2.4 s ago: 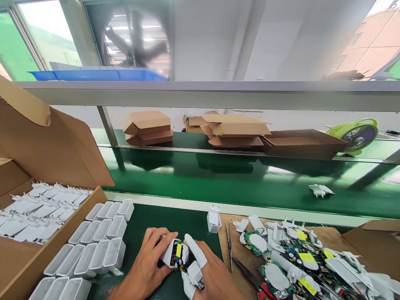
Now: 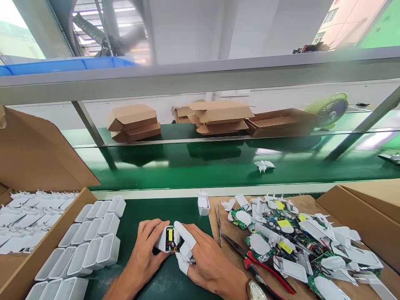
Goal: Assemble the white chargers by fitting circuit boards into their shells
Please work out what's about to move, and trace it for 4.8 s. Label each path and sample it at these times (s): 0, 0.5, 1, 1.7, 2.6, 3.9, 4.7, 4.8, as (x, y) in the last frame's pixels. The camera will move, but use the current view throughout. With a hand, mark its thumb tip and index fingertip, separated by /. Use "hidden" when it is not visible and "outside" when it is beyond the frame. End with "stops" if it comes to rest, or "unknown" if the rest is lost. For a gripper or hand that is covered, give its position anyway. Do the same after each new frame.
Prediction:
white charger shell: (164, 239) (163, 238) (163, 239) (165, 242) (166, 243) (169, 233) (173, 232) (173, 233)
circuit board with white plug cap: (172, 238) (172, 237) (172, 237) (172, 238) (164, 240) (170, 228) (172, 223) (175, 220)
left hand: (168, 243)/(170, 224) (167, 243)/(169, 223) (167, 241)/(169, 223) (170, 243)/(172, 224) (166, 264)/(170, 226) (150, 215)/(159, 212) (184, 258)/(169, 210) (182, 255)/(169, 211)
right hand: (190, 260)/(173, 237) (192, 263)/(175, 239) (192, 262)/(173, 234) (191, 260)/(169, 229) (185, 248)/(168, 243) (182, 239)/(165, 232) (182, 238)/(172, 230) (180, 233)/(174, 226)

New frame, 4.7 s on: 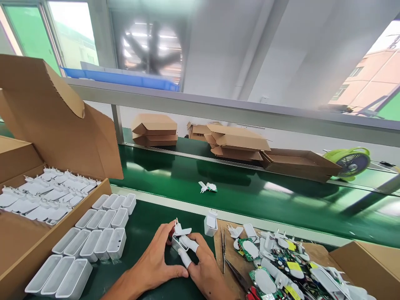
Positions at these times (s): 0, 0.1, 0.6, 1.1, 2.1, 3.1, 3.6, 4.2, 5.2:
white charger shell: (179, 243) (180, 245) (186, 244) (185, 243) (185, 244) (202, 224) stops
circuit board with white plug cap: (181, 235) (184, 232) (184, 235) (185, 239) (186, 240) (203, 219) stops
white charger shell: (116, 243) (116, 243) (116, 243) (116, 243) (116, 243) hidden hidden (118, 241) (167, 262)
circuit board with white plug cap: (209, 187) (209, 187) (209, 187) (209, 187) (209, 187) (191, 187) (191, 207) (198, 285) (196, 231)
left hand: (186, 275)/(179, 221) (184, 271)/(179, 221) (181, 253)/(177, 225) (184, 250)/(185, 235) (187, 250)/(187, 246) (186, 187)/(185, 181) (184, 201)/(181, 195) (125, 242)/(121, 237) (172, 292)/(175, 253)
right hand: (186, 252)/(179, 242) (186, 247)/(181, 238) (192, 239)/(178, 242) (191, 254)/(190, 236) (191, 262)/(189, 242) unknown

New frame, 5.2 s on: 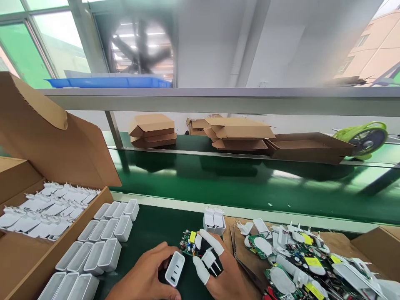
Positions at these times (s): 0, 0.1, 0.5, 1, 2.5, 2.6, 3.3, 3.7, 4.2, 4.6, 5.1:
white charger shell: (175, 268) (173, 260) (171, 253) (173, 255) (178, 259) (178, 261) (183, 259) (178, 260) (175, 256) (179, 251) (183, 247)
circuit board with white plug cap: (192, 243) (189, 242) (184, 254) (183, 255) (180, 255) (180, 257) (182, 255) (176, 255) (175, 252) (180, 245) (184, 241)
left hand: outside/(182, 258) (179, 281)/(179, 249) (167, 258)/(178, 234) (170, 258)/(181, 238) (180, 266)/(180, 233) (178, 266)/(178, 233) (179, 249)/(182, 247) (174, 248)/(183, 242) (175, 247)/(180, 245) (164, 240)/(171, 231) (163, 238)/(169, 233)
right hand: (203, 255)/(200, 232) (202, 258)/(198, 235) (198, 270)/(188, 242) (196, 274)/(185, 240) (194, 272)/(182, 252) (195, 273)/(181, 255) (205, 281)/(183, 259) (191, 270)/(172, 256) (186, 270)/(173, 253) (191, 263)/(176, 246) (196, 261)/(181, 248)

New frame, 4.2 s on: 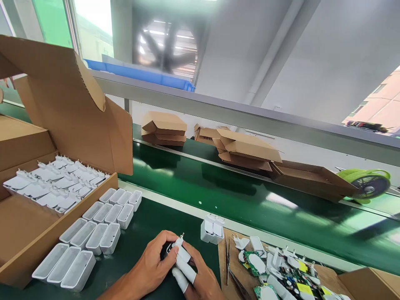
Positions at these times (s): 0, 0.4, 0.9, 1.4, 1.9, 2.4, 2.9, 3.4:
white charger shell: (176, 254) (180, 251) (182, 248) (183, 249) (182, 255) (184, 258) (185, 252) (184, 240)
circuit board with white plug cap: (180, 250) (185, 246) (186, 243) (186, 241) (190, 242) (189, 246) (187, 249) (185, 237)
left hand: (177, 246)/(180, 244) (167, 236)/(173, 230) (166, 234)/(171, 231) (178, 248)/(181, 237) (178, 273)/(181, 235) (188, 274)/(180, 236) (185, 263)/(190, 253) (186, 250)/(186, 244)
right hand: (182, 270)/(173, 251) (189, 264)/(178, 245) (192, 264)/(180, 247) (189, 260)/(182, 245) (188, 255)/(183, 246) (193, 252)/(181, 251) (187, 268)/(186, 245) (211, 263)/(209, 240)

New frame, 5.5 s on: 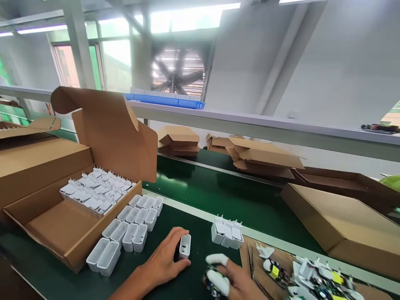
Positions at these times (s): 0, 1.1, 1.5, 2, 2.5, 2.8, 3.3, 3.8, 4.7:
white charger shell: (185, 246) (187, 250) (193, 261) (224, 285) (195, 255) stops
circuit board with white plug cap: (214, 282) (212, 277) (240, 276) outside (210, 248) (211, 251) (204, 256) stops
left hand: (185, 263)/(190, 234) (184, 266)/(188, 234) (189, 273)/(193, 244) outside/(223, 262) (191, 270)/(192, 234) (196, 269)/(200, 243) (191, 263)/(200, 241) (192, 263)/(200, 242) (194, 261)/(201, 242)
right hand: (206, 270)/(200, 268) outside/(213, 277) outside/(244, 282) outside/(277, 285) (220, 263)/(214, 237) (221, 266)/(217, 239) (215, 281)/(208, 241) (216, 284)/(207, 240) (217, 286)/(204, 241)

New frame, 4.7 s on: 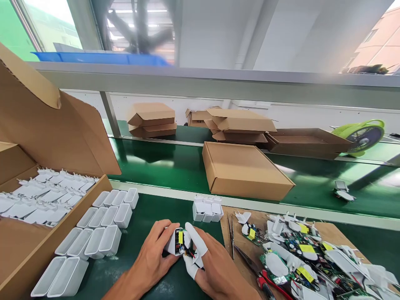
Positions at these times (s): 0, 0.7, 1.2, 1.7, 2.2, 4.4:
flat lidded cardboard box: (245, 171) (245, 171) (245, 171) (245, 171) (245, 171) (194, 148)
left hand: (175, 245)/(181, 226) (173, 245)/(181, 225) (172, 246)/(181, 224) (172, 245)/(181, 224) (169, 247)/(180, 223) (163, 144)/(167, 151)
right hand: (199, 263)/(183, 226) (201, 267)/(182, 235) (200, 267)/(181, 235) (202, 266)/(183, 239) (199, 270)/(183, 245) unknown

